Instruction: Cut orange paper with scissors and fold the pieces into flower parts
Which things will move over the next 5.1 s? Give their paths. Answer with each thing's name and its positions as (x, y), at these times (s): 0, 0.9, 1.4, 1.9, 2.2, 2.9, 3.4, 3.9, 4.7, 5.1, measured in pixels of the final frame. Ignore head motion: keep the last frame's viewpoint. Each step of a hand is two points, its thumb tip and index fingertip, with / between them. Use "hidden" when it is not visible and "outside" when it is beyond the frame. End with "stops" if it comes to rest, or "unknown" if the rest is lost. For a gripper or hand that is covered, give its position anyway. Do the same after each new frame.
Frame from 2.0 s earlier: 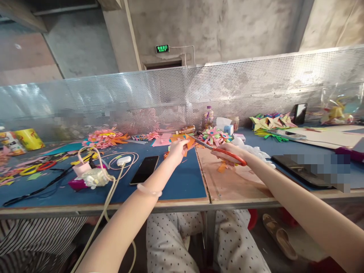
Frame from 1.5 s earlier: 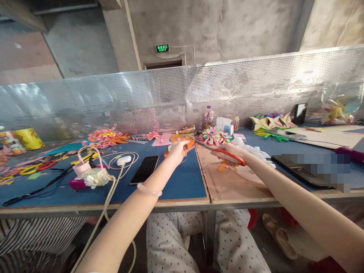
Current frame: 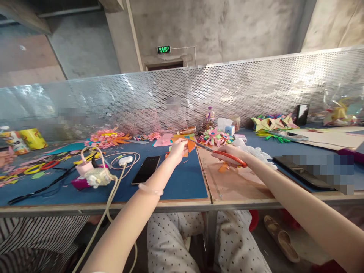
red-handled scissors: (218, 152) (219, 153) (219, 152) (219, 153) (219, 153) (217, 154) (210, 162) stops
orange paper piece: (191, 146) (191, 146) (190, 146) (190, 146) (190, 146) (183, 143) (185, 143) (193, 143) stops
left hand: (189, 141)/(190, 139) (188, 141)/(188, 139) (188, 141)/(188, 139) (189, 141)/(188, 140) (189, 141)/(189, 139) (183, 136)/(182, 137) (186, 138)/(185, 138) (190, 141)/(188, 139) (190, 137)/(192, 141) (193, 140)/(193, 140)
right hand: (213, 155)/(222, 160) (214, 156)/(223, 161) (215, 159)/(224, 160) (213, 157)/(223, 159) (213, 156)/(224, 159) (214, 156)/(221, 156) (212, 165)/(210, 160) (201, 145)/(200, 145) (194, 144)/(194, 146) (198, 139)/(195, 143)

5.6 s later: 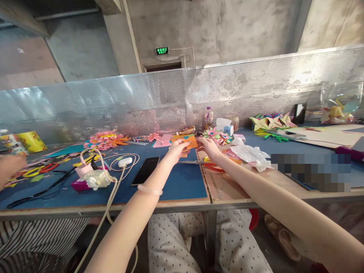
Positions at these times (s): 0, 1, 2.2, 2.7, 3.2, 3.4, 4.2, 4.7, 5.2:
right hand: (198, 139)/(194, 142) (195, 143)/(194, 136) (197, 140)/(196, 140) (197, 139)/(199, 136) (196, 140)/(197, 138) (196, 140)/(197, 138) (194, 142)/(194, 145) (194, 141)/(195, 146) (194, 141)/(197, 147)

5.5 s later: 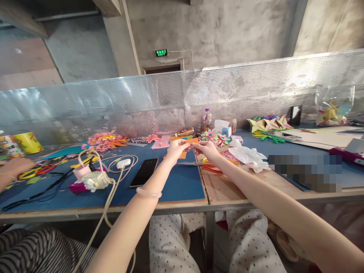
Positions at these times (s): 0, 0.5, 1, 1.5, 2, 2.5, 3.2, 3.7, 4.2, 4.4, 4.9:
right hand: (193, 144)/(194, 149) (194, 142)/(193, 148) (191, 145)/(194, 149) (191, 145)/(193, 150) (192, 149)/(193, 154) (194, 145)/(194, 153) (193, 146)/(195, 151) (190, 150)/(187, 148) (191, 148)/(190, 149) (193, 145)/(192, 148) (197, 143)/(194, 138)

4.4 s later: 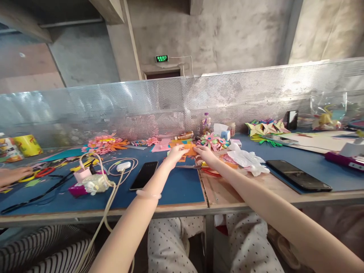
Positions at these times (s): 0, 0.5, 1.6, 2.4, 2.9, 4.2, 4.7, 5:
right hand: (193, 148)/(192, 151) (196, 147)/(193, 141) (193, 147)/(191, 148) (194, 145)/(194, 147) (192, 148)/(192, 149) (190, 152)/(190, 152) stops

